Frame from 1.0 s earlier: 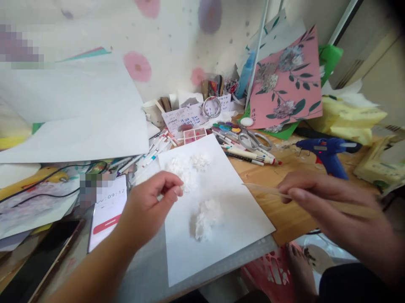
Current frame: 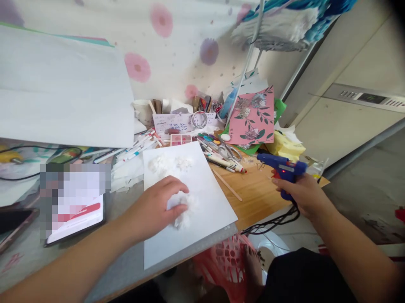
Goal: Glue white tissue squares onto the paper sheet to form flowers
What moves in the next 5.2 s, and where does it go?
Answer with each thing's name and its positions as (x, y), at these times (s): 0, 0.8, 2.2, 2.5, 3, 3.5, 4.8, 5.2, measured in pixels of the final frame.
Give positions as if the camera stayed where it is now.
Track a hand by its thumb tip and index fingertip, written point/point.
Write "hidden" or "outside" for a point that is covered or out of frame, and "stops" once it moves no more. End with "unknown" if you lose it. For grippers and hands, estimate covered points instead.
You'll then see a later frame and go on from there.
blue hot glue gun: (286, 170) (226, 244) (229, 246) (227, 249) (232, 246) (233, 246) (203, 210) (230, 206)
left hand: (185, 204)/(187, 195) (184, 226)/(194, 206) (185, 225)/(193, 205) (184, 226)/(192, 206) (183, 227)/(192, 206) (184, 227)/(192, 206) (185, 229)/(191, 207) (181, 227)/(190, 206)
right hand: (269, 179)/(270, 175) (226, 242)/(229, 244) (228, 248)/(233, 250) (226, 243)/(234, 247) (233, 245)/(233, 244) (234, 244)/(236, 245) (226, 218)/(225, 220) (240, 217)/(243, 222)

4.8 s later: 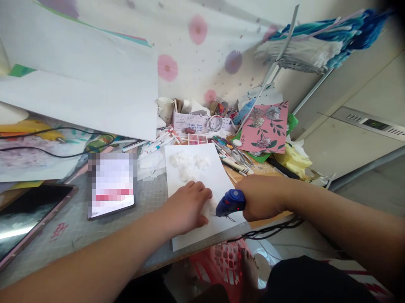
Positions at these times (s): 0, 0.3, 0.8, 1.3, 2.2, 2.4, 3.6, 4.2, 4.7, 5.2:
blue hot glue gun: (232, 203) (255, 203) (250, 211) (287, 171) (283, 173) (283, 173) stops
left hand: (206, 220)/(211, 202) (203, 217)/(210, 200) (198, 197)/(208, 193) (195, 184)/(203, 185) (247, 201)/(248, 203) (251, 213)/(250, 220) (253, 266)/(246, 279) outside (256, 258)/(265, 269) (224, 243)/(250, 244)
right hand: (250, 213)/(247, 214) (260, 214)/(263, 218) (259, 219)/(257, 220) (279, 181)/(277, 179) unknown

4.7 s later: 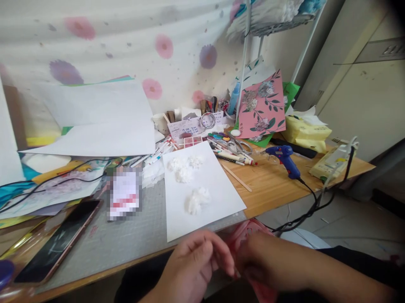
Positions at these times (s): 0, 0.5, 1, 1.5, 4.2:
left hand: (217, 243)/(230, 253) (195, 231)/(227, 232) (204, 266)/(227, 244) (186, 273)/(192, 272) (179, 172)/(177, 176)
right hand: (249, 282)/(252, 287) (231, 251)/(221, 227) (248, 229)/(249, 237) (277, 237)/(272, 235) unknown

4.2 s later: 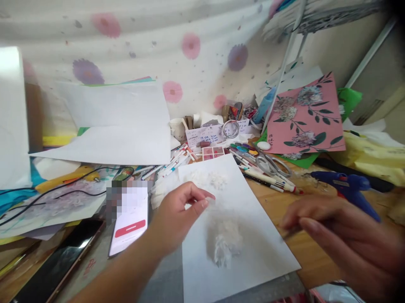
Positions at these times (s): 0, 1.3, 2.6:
wooden craft stick: hidden (338, 262) (262, 277)
left hand: (204, 200)/(201, 206) (224, 257)/(224, 268) (227, 267)/(222, 278)

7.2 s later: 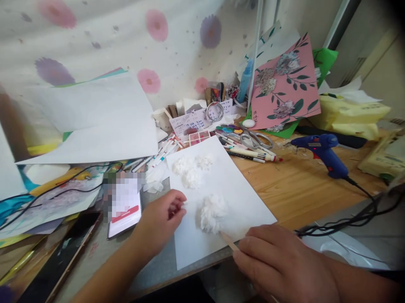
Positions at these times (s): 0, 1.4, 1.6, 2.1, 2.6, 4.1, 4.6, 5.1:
wooden craft stick: (235, 248) (298, 278) (281, 272) (269, 269) (291, 268) hidden hidden hidden
small white tissue square: (184, 205) (224, 223) (224, 222) (221, 224) (221, 220) hidden hidden hidden
left hand: (185, 210)/(185, 203) (217, 229)/(219, 238) (219, 229)/(218, 237) (217, 227)/(222, 224) (219, 232)/(226, 235) (161, 169)/(159, 164) (170, 149)/(168, 144) (182, 156)/(185, 159)
right hand: (246, 265)/(238, 264) (265, 252)/(251, 254) (254, 251)/(244, 250) (248, 250)/(237, 245) (261, 243)/(248, 247) unknown

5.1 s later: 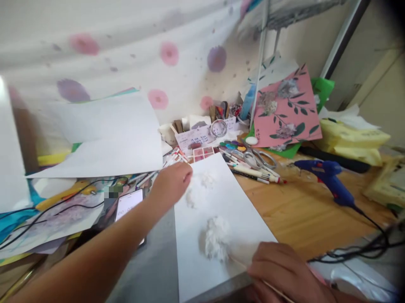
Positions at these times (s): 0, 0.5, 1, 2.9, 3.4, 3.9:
wooden craft stick: hidden outside (301, 268) hidden hidden hidden
small white tissue square: (190, 177) (234, 242) (235, 245) hidden hidden hidden
left hand: (189, 176)/(191, 178) (227, 237)/(233, 245) (229, 244)/(233, 252) (167, 166)/(165, 163) (170, 158)/(168, 154) (206, 191)/(207, 193)

